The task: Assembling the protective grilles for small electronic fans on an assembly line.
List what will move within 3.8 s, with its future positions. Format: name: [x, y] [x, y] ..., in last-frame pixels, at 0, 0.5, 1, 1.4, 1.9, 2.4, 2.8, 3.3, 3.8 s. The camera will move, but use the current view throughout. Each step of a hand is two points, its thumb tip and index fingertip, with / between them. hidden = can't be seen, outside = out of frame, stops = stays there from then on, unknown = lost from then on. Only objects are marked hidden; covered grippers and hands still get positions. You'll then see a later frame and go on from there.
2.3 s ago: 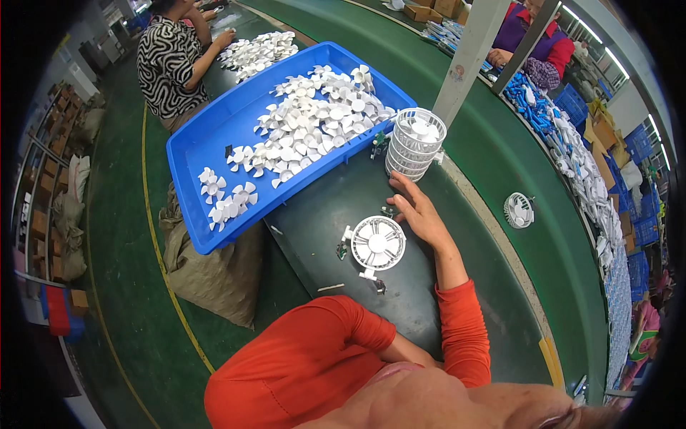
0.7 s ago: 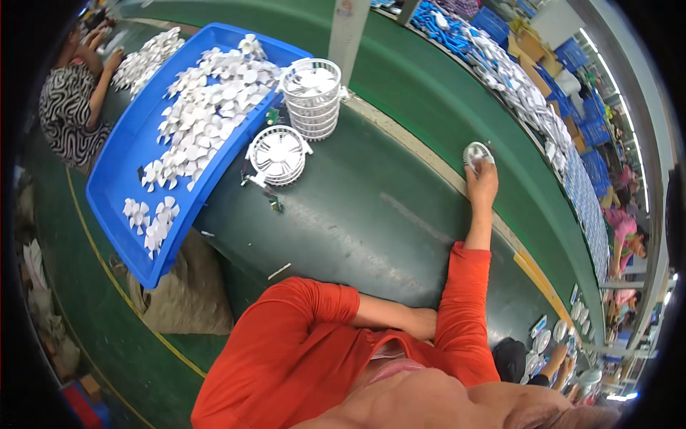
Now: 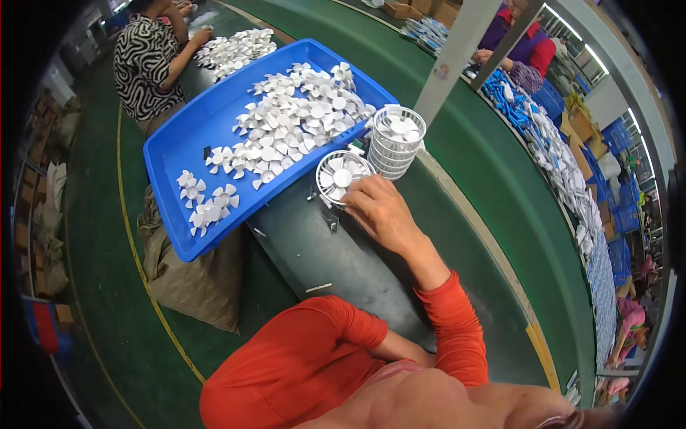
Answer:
left hand: [429, 391]/[447, 379] [425, 387]/[445, 378] [425, 390]/[443, 385] [418, 389]/[434, 386] [422, 387]/[434, 386] [428, 385]/[442, 382] [429, 383]/[441, 380] [431, 384]/[447, 381] [425, 387]/[439, 383]
right hand: [351, 212]/[347, 202] [444, 221]/[447, 212] stops

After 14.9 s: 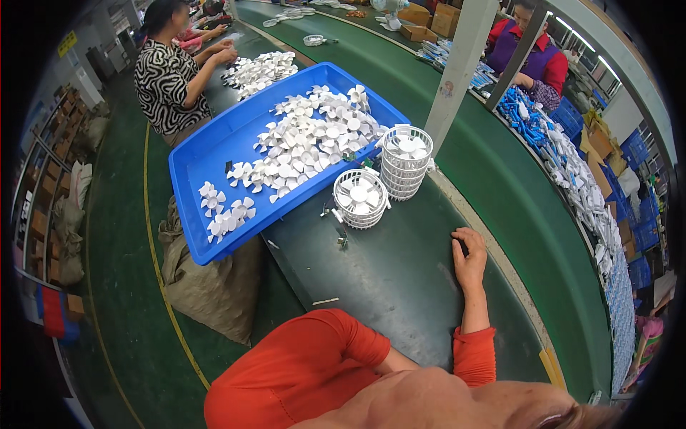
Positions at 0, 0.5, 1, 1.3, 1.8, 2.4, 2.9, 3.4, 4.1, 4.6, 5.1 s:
left hand: [428, 419]/[449, 414] [427, 417]/[445, 413] [428, 419]/[445, 414] [428, 419]/[443, 414] [427, 421]/[439, 417] [428, 421]/[427, 419] [432, 417]/[428, 415] [431, 418]/[428, 417] [429, 414]/[437, 413] [435, 413]/[446, 412] [434, 410]/[440, 410]

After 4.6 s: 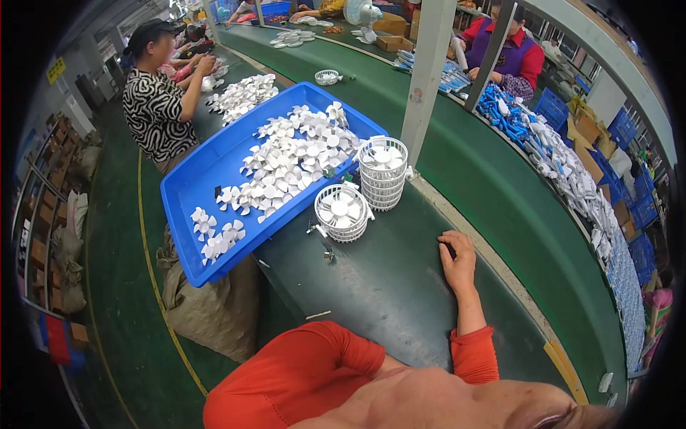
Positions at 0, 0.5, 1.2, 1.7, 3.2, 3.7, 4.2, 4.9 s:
left hand: [443, 416]/[455, 414] [443, 414]/[449, 413] [445, 417]/[456, 414] [438, 416]/[442, 414] [432, 417]/[446, 416] [434, 418]/[448, 416] [436, 417]/[449, 415] [431, 417]/[438, 415]

